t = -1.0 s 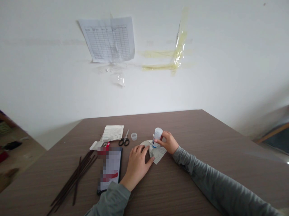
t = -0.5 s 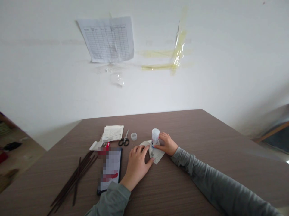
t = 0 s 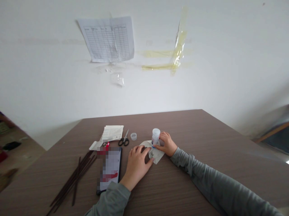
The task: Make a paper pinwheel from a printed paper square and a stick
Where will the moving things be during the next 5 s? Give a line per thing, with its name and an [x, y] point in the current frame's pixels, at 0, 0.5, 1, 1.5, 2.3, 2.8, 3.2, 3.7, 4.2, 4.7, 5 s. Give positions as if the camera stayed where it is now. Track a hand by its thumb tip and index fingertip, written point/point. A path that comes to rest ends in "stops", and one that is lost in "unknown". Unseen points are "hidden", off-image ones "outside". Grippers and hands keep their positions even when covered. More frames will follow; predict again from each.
white glue bottle with blue top: [156, 137] [156, 138] [156, 137] [156, 137] [156, 136] [165, 133] [164, 134] [163, 129] [162, 132] stops
right hand: [152, 145]/[155, 143] [152, 145]/[154, 142] [152, 145]/[154, 142] [152, 146]/[153, 142] [152, 145]/[153, 141] [157, 137]/[158, 132] [161, 135]/[159, 126] [162, 133]/[161, 127] [162, 134]/[165, 135] [161, 135]/[163, 130] [160, 134]/[161, 131]

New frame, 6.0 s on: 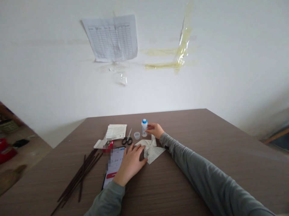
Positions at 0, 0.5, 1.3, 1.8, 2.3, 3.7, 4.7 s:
left hand: [142, 159]/[146, 147] [142, 159]/[146, 147] [150, 157]/[150, 146] [151, 157]/[151, 147] [151, 157]/[151, 148] [152, 155]/[153, 149] [152, 155]/[155, 146]
right hand: [141, 132]/[143, 128] [144, 131]/[145, 126] [159, 155]/[157, 154] [159, 155]/[156, 154] [161, 151]/[157, 153] [160, 148]/[155, 148] [160, 149]/[155, 148]

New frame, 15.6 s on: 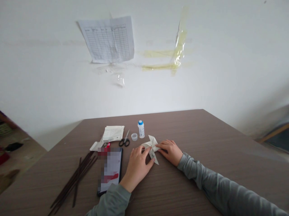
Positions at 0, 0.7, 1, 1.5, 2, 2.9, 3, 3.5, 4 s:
right hand: [159, 148]/[154, 148] [159, 149]/[153, 148] [158, 147]/[154, 149] [155, 147]/[153, 147] [157, 144]/[152, 144] [156, 145]/[154, 147] [155, 147]/[153, 148] [159, 142]/[155, 145] [159, 144]/[156, 143]

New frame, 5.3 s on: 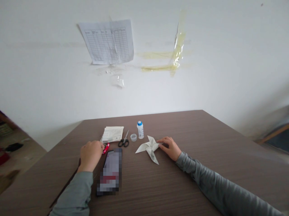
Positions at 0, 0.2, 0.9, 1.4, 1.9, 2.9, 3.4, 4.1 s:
left hand: [99, 146]/[104, 152] [99, 145]/[102, 153] [131, 143]/[134, 145] [148, 149]/[151, 150] [149, 149]/[151, 152] [149, 150]/[150, 152] [150, 148]/[150, 150] [151, 153]/[153, 153]
right hand: [158, 145]/[155, 144] [158, 145]/[155, 143] [158, 144]/[155, 143] [153, 148]/[151, 149] [153, 149]/[152, 151] [152, 149]/[151, 149] [152, 149]/[153, 150] [154, 148]/[154, 149]

